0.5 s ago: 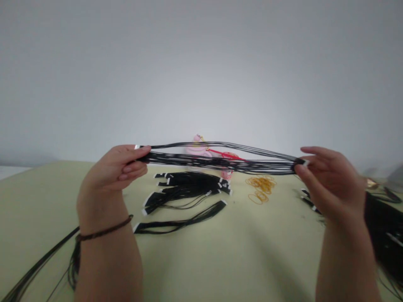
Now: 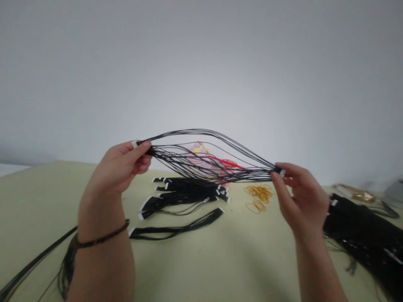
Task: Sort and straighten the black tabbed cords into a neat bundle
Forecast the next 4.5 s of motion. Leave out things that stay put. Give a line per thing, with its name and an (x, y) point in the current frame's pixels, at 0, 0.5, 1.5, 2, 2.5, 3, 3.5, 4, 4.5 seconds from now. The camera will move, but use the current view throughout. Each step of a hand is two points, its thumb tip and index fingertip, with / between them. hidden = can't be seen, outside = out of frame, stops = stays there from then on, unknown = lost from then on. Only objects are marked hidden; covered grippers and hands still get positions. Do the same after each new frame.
black cord bunch with white tabs: (209, 161) (194, 185) (192, 187) hidden hidden hidden hidden hidden hidden
slim black cord strip with white tabs: (178, 231) (178, 231) (187, 206) (190, 199) hidden hidden hidden hidden hidden
left hand: (157, 144)/(150, 155) (169, 181)/(166, 179) unknown
right hand: (273, 175)/(276, 165) (229, 203)/(230, 201) (231, 207)/(228, 204) (227, 206)/(228, 204) (231, 206)/(227, 204) (228, 209)/(230, 206) (232, 222)/(234, 216) (236, 221)/(240, 216) (241, 216)/(246, 212)

